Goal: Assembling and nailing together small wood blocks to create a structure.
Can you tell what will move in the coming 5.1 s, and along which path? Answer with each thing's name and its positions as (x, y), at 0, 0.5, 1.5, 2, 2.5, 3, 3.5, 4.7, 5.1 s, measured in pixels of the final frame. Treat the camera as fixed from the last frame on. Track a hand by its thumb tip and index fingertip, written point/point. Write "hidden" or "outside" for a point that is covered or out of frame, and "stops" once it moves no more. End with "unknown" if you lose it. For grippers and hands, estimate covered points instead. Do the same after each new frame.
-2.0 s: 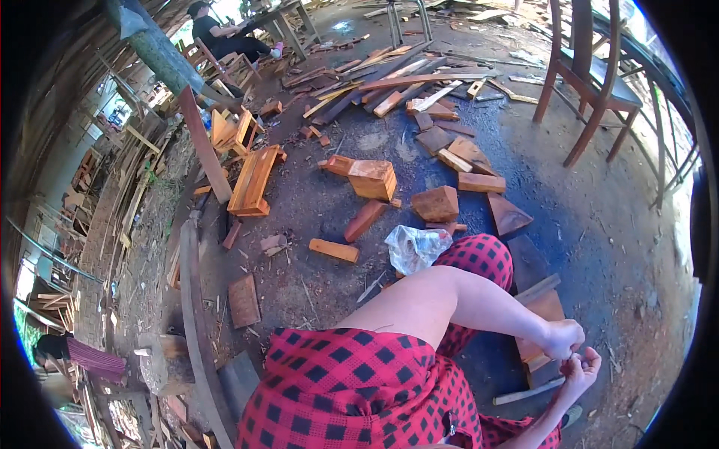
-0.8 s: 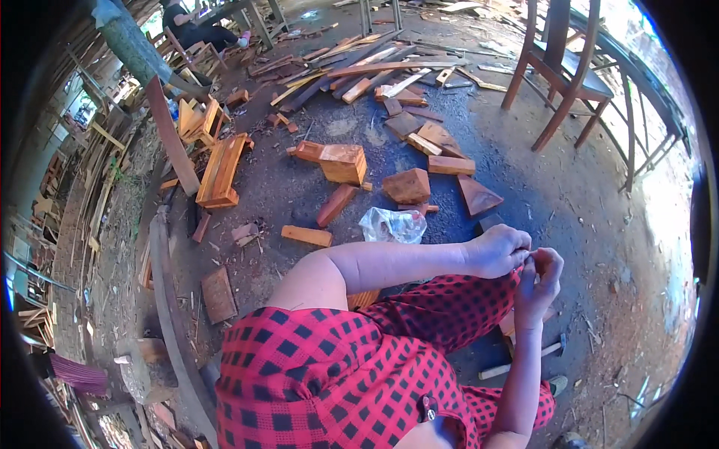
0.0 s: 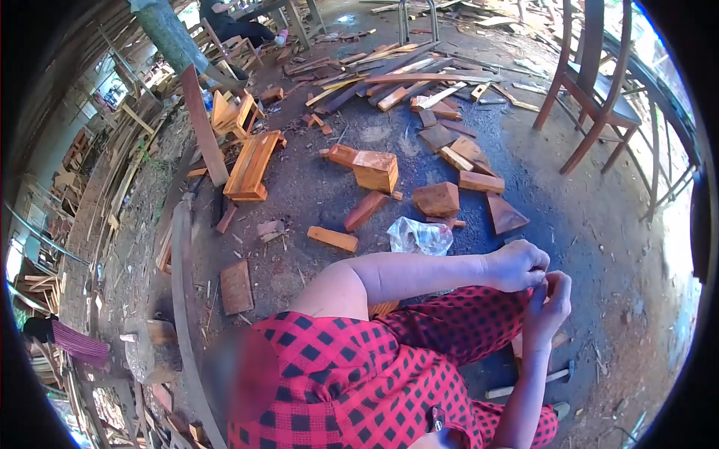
small bunch of metal nails: hidden hidden hidden (559, 302) (569, 330) (555, 339) (566, 297) (574, 260) (581, 229)
left hand: (540, 276)/(537, 275) (540, 274)/(537, 271) (522, 252)/(523, 256) (561, 293)/(560, 299) (574, 319)/(571, 326) (571, 335)/(565, 341) (580, 295)/(579, 303) (577, 258)/(575, 262) (583, 235)/(581, 236)
right hand: (548, 283)/(548, 278) (539, 276)/(543, 271) (548, 268)/(556, 255) (578, 305)/(589, 295) (590, 346)/(598, 343) (585, 341)/(590, 335) (595, 343)/(594, 344) (557, 306)/(553, 310) (471, 320)/(491, 315)

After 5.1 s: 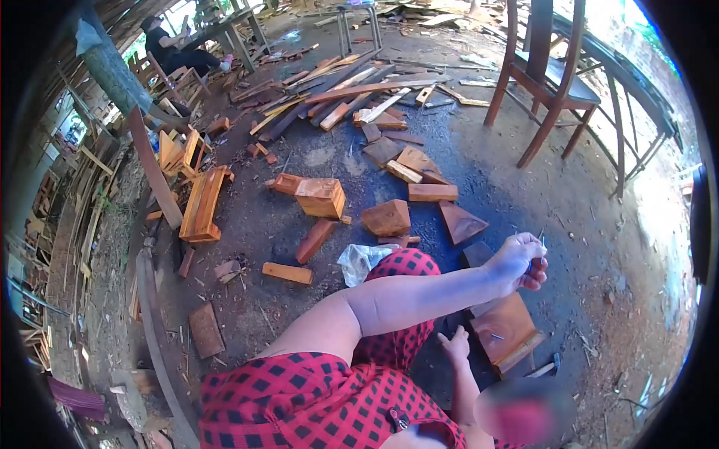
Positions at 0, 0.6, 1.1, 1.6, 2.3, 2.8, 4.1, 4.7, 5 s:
gray weathered wood strip: hidden hidden hidden (455, 306) (493, 299) stops
small bunch of metal nails: (540, 241) (548, 221) (552, 236) (525, 231) (457, 294) (457, 310) (461, 313) (458, 309) (459, 305)
left hand: (543, 248)/(541, 249) (546, 221)/(546, 226) (549, 241)/(545, 241) (535, 211)/(535, 217) (458, 295)/(462, 298) (460, 314)/(462, 314) stops
right hand: (440, 336)/(460, 327) (426, 322)/(451, 313) (433, 321)/(450, 314) (448, 328)/(452, 319) (482, 309)/(498, 311) (513, 293)/(529, 290) (520, 287)/(524, 285) stops

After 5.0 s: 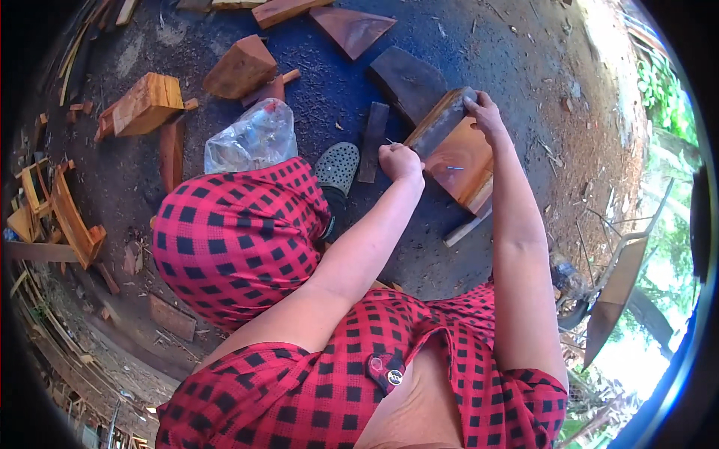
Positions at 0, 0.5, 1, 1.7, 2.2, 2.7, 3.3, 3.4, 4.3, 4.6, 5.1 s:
gray weathered wood strip: (438, 123) (435, 122) (437, 114) (432, 107) (432, 108) (451, 117) (451, 117) (451, 117) (449, 115) (448, 109) (454, 109)
small bunch of metal nails: (390, 141) (386, 139) (365, 114) (406, 104) (411, 101) (439, 133) (440, 198) (431, 182) hidden hidden hidden
left hand: (397, 146)/(399, 144) (395, 143)/(397, 140) (374, 120)/(379, 120) (405, 106)/(406, 111) (410, 106)/(408, 110) (442, 123)/(442, 130) (455, 177)/(455, 190) (448, 167)/(448, 178) (444, 136)/(423, 111) (437, 132)/(421, 113) (441, 134)/(430, 121)
right hand: (464, 97)/(468, 93) (462, 97)/(467, 90) (464, 124)/(473, 115) (406, 142)/(416, 124) (407, 143)/(419, 128) (459, 149)/(465, 135) (484, 192)/(474, 195) (501, 207)/(492, 209) (466, 178)/(467, 176) (441, 169)/(441, 167) (457, 168)/(457, 165)

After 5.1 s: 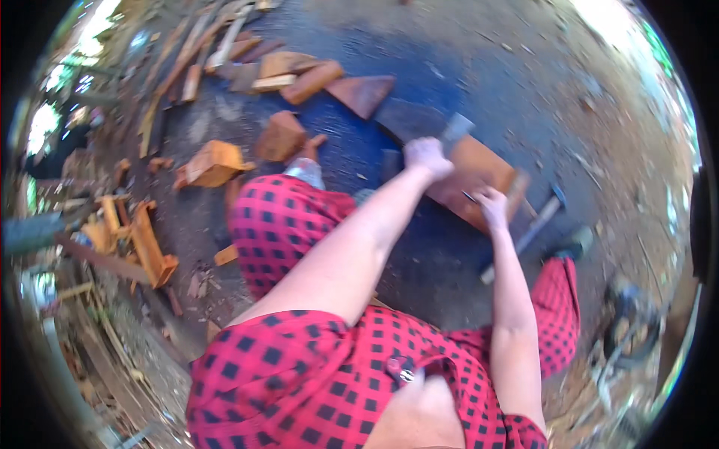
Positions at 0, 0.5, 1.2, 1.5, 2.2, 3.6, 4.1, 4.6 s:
reddish wooden board with end rails: (476, 180) (476, 180) (476, 180) (476, 180) (475, 170) (312, 97) stops
gray weathered wood strip: (451, 137) (451, 136) (452, 140) (452, 142) (448, 126) (273, 83) stops
left hand: (447, 164)/(437, 155) (440, 161)/(434, 153) (447, 161)/(438, 149) (446, 163)/(437, 152) (442, 145)/(436, 137) (270, 77)/(260, 83) (458, 146)/(456, 146) (494, 215)/(505, 225)
right hand: (478, 196)/(478, 193) (460, 193)/(462, 194) (524, 193)/(524, 179) (538, 204)/(533, 203) (505, 196)/(512, 203) (513, 230)/(503, 228) (509, 225)/(502, 219) (501, 235)/(502, 231)

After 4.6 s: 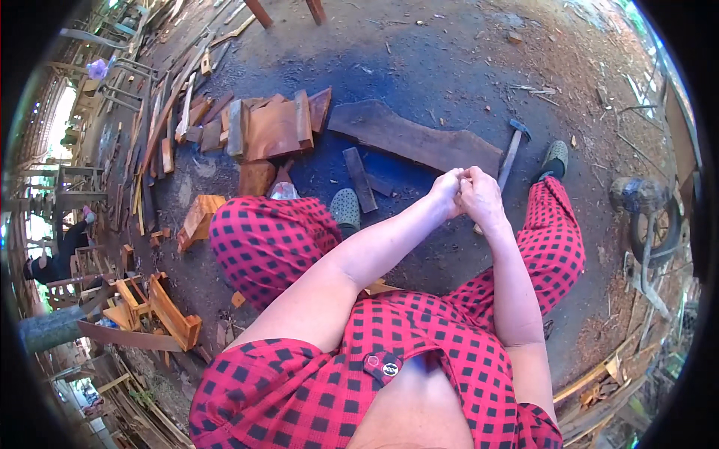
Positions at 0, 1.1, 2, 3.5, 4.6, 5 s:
gray weathered wood strip: (236, 128) (236, 128) (236, 128) (236, 105) (454, 153) (454, 153)
small bunch of metal nails: hidden (427, 194) (162, 130) hidden hidden (483, 157)
single metal nail: hidden (443, 182) hidden hidden hidden (497, 148)
left hand: (459, 168)/(473, 172) (425, 171)/(437, 178) (156, 119)/(164, 115) (249, 117)/(238, 120) (451, 136)/(453, 134) (492, 147)/(501, 131)
right hand: (468, 179)/(469, 177) (453, 189)/(455, 189) (448, 155)/(447, 160) (457, 188)/(460, 178) (540, 133)/(541, 129) (507, 151)/(502, 147)

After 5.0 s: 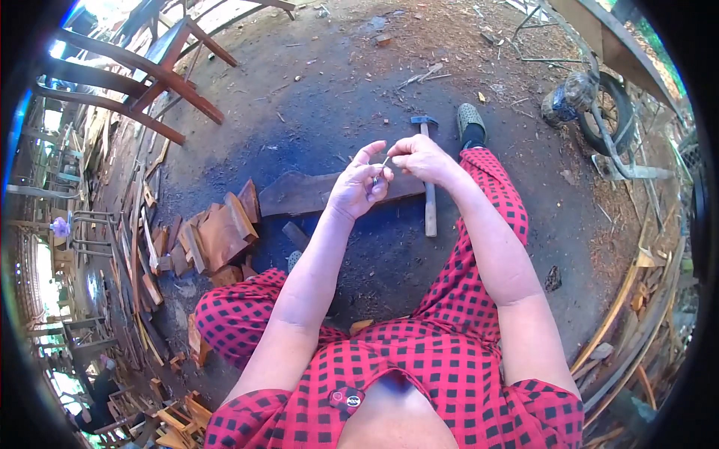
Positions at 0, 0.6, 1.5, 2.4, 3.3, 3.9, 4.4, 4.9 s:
gray weathered wood strip: (365, 183) (365, 183) (365, 183) (342, 193) (218, 216) (230, 221) stops
small bunch of metal nails: (376, 178) (360, 195) hidden hidden hidden hidden hidden hidden
single metal nail: (386, 162) (395, 174) hidden hidden hidden hidden hidden hidden
left hand: (377, 166)/(382, 144) (368, 173)/(376, 170) (361, 183)/(361, 183) (305, 201)/(305, 201) (223, 218)/(226, 210) (233, 213)/(236, 203) stops
right hand: (396, 159)/(392, 157) (397, 161)/(403, 167) (422, 168)/(428, 169) (394, 186)/(389, 169) (241, 221)/(255, 219) (253, 225)/(259, 225) (257, 222)/(260, 224) (251, 220)/(254, 216)

